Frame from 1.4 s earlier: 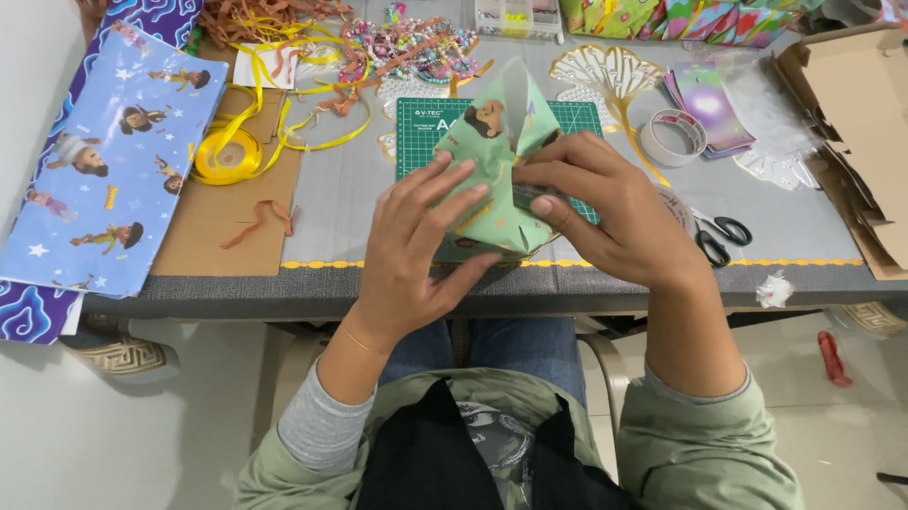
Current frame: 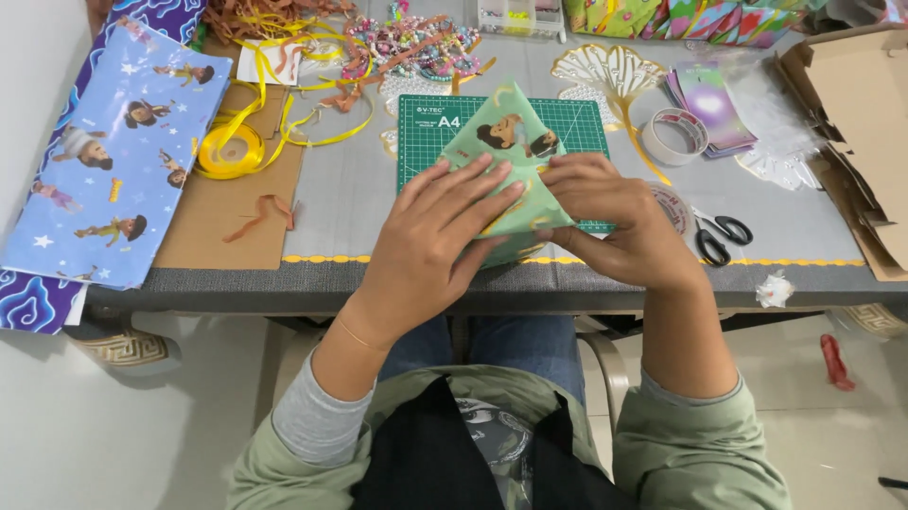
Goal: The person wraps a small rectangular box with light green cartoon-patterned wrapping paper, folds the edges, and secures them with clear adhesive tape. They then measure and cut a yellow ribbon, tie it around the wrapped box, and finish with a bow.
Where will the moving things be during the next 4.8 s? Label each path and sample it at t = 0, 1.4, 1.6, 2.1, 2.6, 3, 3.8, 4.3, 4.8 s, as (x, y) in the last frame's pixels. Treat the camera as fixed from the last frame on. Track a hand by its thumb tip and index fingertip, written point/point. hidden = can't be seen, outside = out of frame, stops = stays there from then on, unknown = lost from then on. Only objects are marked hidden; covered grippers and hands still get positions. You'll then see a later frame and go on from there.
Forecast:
box wrapped in light green cartoon paper: (499, 184) (509, 210) (507, 208) (505, 206) (501, 199) (500, 201) (512, 197) (509, 193) (508, 190)
left hand: (501, 232)/(523, 186) (504, 236)/(537, 218) (516, 236)/(515, 207) (510, 234)/(508, 217) (515, 226)/(535, 229) (510, 219)/(539, 219) (534, 245)/(540, 196) (484, 232)/(538, 199) (535, 206)/(520, 188)
right hand: (534, 238)/(531, 225) (546, 171)/(526, 168) (535, 160)/(517, 152) (528, 157)/(504, 154) (532, 198)/(508, 202) (532, 197)/(506, 202) (545, 98)/(529, 96) (525, 133)/(518, 128) (504, 125)/(533, 141)

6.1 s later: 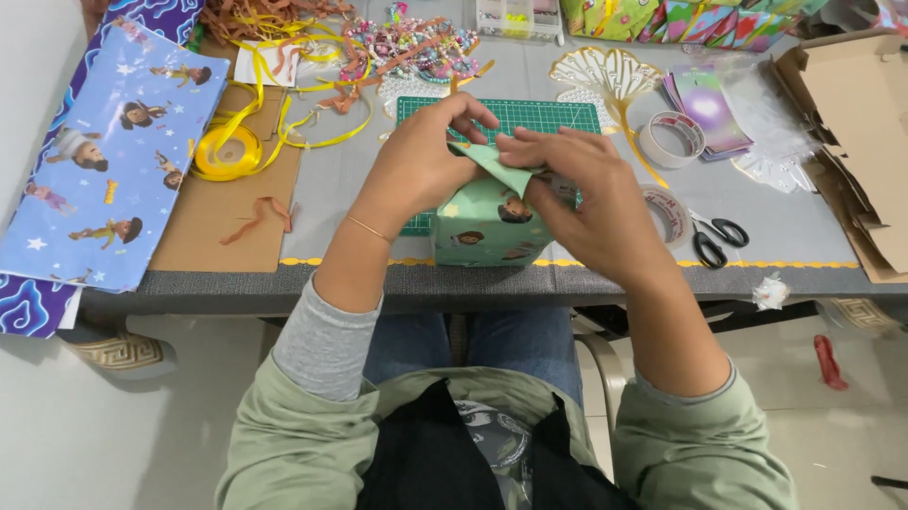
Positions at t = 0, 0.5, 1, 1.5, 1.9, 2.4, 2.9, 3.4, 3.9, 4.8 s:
box wrapped in light green cartoon paper: (494, 205) (494, 204) (493, 196) (451, 210) (442, 189) (429, 185) (424, 160) stops
smaller thin tape roll: (671, 139) (671, 139) (671, 139) (671, 139) (671, 139) (671, 139) (615, 139) (518, 223) stops
larger clear tape roll: (661, 218) (661, 218) (661, 218) (661, 218) (661, 218) (661, 218) (661, 218) (661, 218) (661, 218) (558, 357)
left hand: (481, 166)/(491, 134) (506, 235)/(514, 151) (509, 216)/(510, 157) (518, 178)/(507, 115) (489, 263)/(494, 202) (493, 212)/(490, 205) (482, 191)/(481, 184) (507, 212)/(486, 174) (473, 261)/(466, 234) (558, 406)/(554, 339)
right hand: (533, 185)/(503, 165) (513, 201)/(502, 183) (500, 222)/(502, 187) (513, 194)/(513, 199) (509, 194)/(514, 202) (556, 180)/(553, 163) (619, 163)/(619, 153) (509, 258)/(502, 240) (552, 246)/(560, 222) (582, 366)/(559, 364)

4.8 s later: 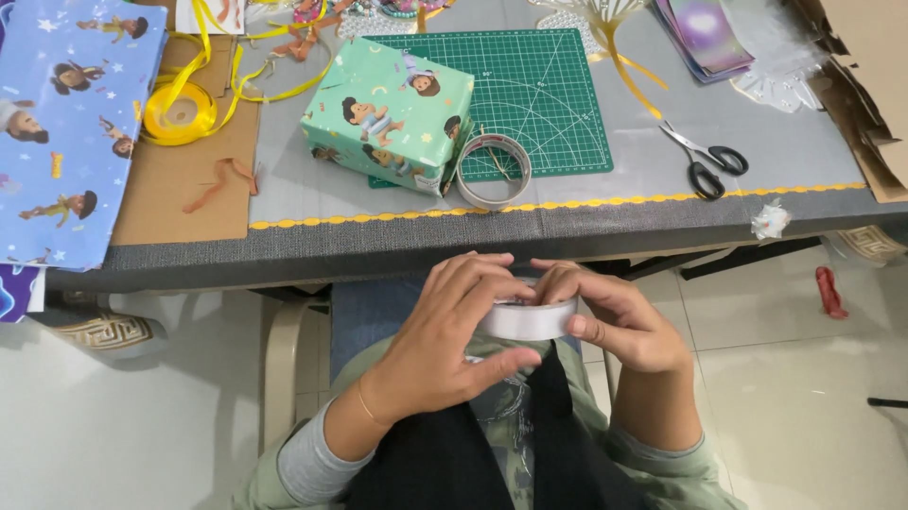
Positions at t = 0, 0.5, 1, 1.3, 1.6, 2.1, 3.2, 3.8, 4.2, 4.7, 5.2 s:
larger clear tape roll: (529, 312) (482, 299) (459, 290) (460, 286) (460, 286) (472, 296) (546, 306) (657, 175) stops
black-handled scissors: (705, 160) (705, 160) (705, 160) (705, 160) (705, 160) (705, 160) (705, 160) (718, 164) (738, 163) (733, 174) (716, 167)
left hand: (540, 362)/(535, 293) (516, 349)/(502, 307) (510, 336)/(499, 301) (513, 329)/(501, 297) (512, 320)/(502, 283) (516, 343)/(496, 285) (550, 321)/(575, 285) (665, 174)/(695, 131) (662, 178)/(675, 144) (662, 180)/(677, 147) (664, 182)/(684, 149)
right hand: (567, 319)/(544, 318) (565, 300)/(545, 273) (516, 330)/(521, 311) (521, 318)/(524, 313) (525, 297)/(523, 304) (544, 284)/(537, 297) (717, 178)/(713, 153) (729, 182)/(730, 147) (749, 187)/(723, 150) (752, 205)/(721, 165) (734, 197)/(709, 156)

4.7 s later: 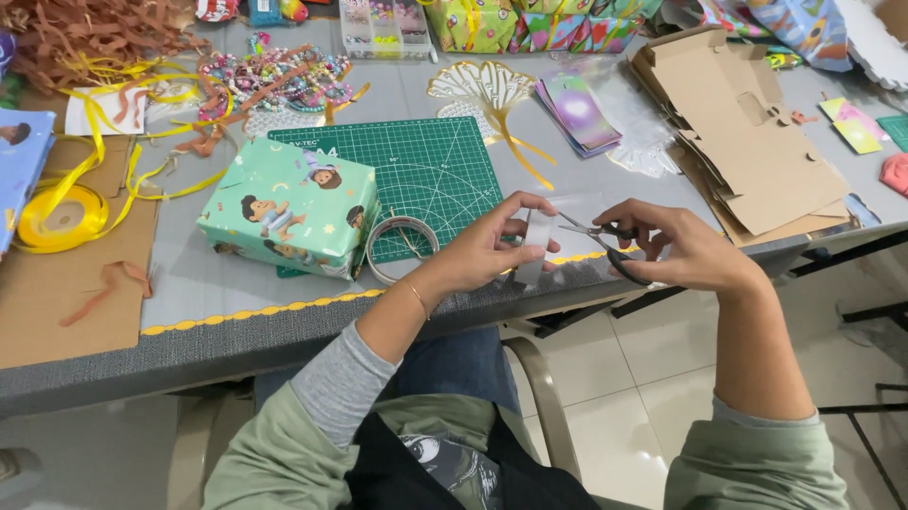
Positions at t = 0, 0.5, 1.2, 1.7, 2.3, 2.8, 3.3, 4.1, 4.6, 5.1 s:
smaller thin tape roll: (403, 249) (403, 249) (403, 249) (403, 249) (403, 249) (403, 249) (403, 249) (398, 254) (458, 240) (457, 236)
larger clear tape roll: (532, 248) (534, 249) (534, 248) (535, 252) (510, 266) (513, 249) (525, 236) stops
black-handled scissors: (603, 239) (587, 235) (596, 229) (594, 219) (586, 214) stops
left hand: (544, 249)/(552, 219) (544, 251)/(557, 222) (546, 252)/(557, 221) (544, 262)/(566, 204) (508, 271)/(514, 193) (425, 291)/(419, 209) (403, 324)/(419, 247) (376, 246)/(344, 202) (364, 230)/(359, 226) (335, 278)/(334, 279)
right hand: (625, 263)/(596, 229) (609, 257)/(584, 223) (613, 247)/(592, 215) (611, 243)/(593, 202) (611, 213)/(599, 185) (538, 241)/(533, 215) (436, 253)/(431, 227) (402, 298)/(400, 248) (439, 266)/(450, 221) (355, 279)/(335, 235)

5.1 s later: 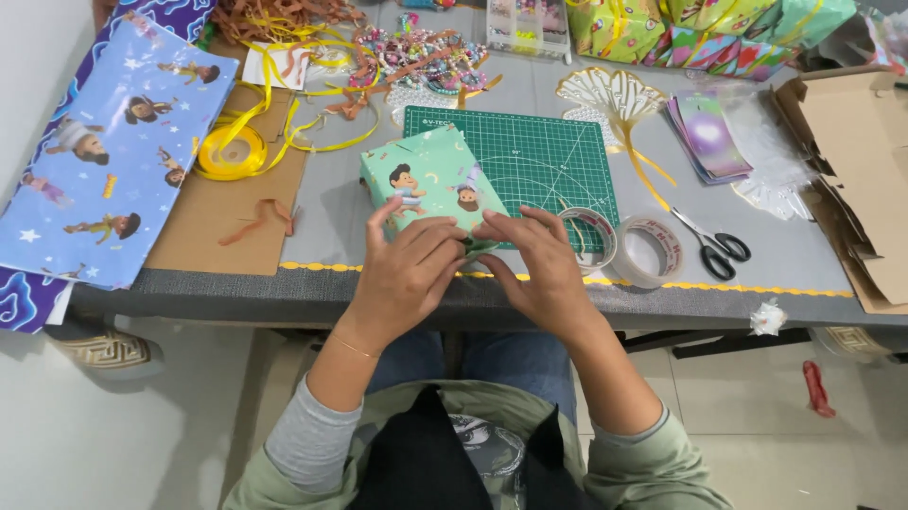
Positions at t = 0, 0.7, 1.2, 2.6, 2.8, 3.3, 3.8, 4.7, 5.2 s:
box wrapped in light green cartoon paper: (433, 191) (427, 189) (426, 190) (422, 191) (422, 190) (424, 192) (425, 188) (446, 180) (467, 211)
left hand: (466, 252)/(464, 253) (459, 251)/(457, 246) (457, 252)/(457, 249) (454, 249)/(453, 252) (454, 248)/(452, 248) (460, 255)/(448, 243) (463, 253)/(449, 241) (434, 270)/(401, 180) (429, 200)/(384, 147)
right hand: (479, 257)/(483, 211) (469, 247)/(467, 214) (471, 241)/(478, 211) (464, 241)/(459, 233) (460, 238)/(456, 229) (473, 242)/(469, 231) (467, 236)/(465, 236) (463, 255)/(487, 199) (527, 194)/(509, 197)

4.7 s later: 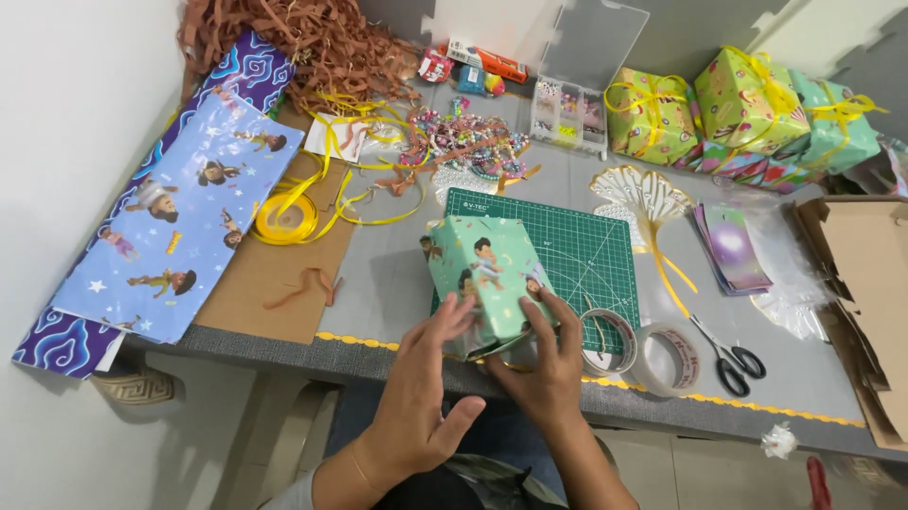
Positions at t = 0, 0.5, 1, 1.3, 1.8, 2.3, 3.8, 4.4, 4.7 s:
box wrapped in light green cartoon paper: (488, 283) (503, 304) (507, 287) (509, 286) (505, 308) (523, 308) (514, 275) stops
loose length of yellow ribbon: (332, 139) (332, 139) (332, 139) (332, 139) (332, 139) (332, 139) (328, 139) (309, 70) (239, 61)
left hand: (481, 398)/(455, 299) (472, 305)/(435, 244) (464, 280)/(437, 231) (464, 283)/(447, 233) (439, 252)/(444, 257) (448, 252)/(456, 264) (347, 153)/(308, 127) (305, 49)/(306, 58) (311, 61)/(311, 70)
right hand: (492, 344)/(524, 303) (560, 301)/(540, 291) (583, 299)/(580, 262) (576, 292)/(573, 258) (577, 261)/(569, 260) (599, 250)/(589, 252) (517, 324)/(519, 277) stops

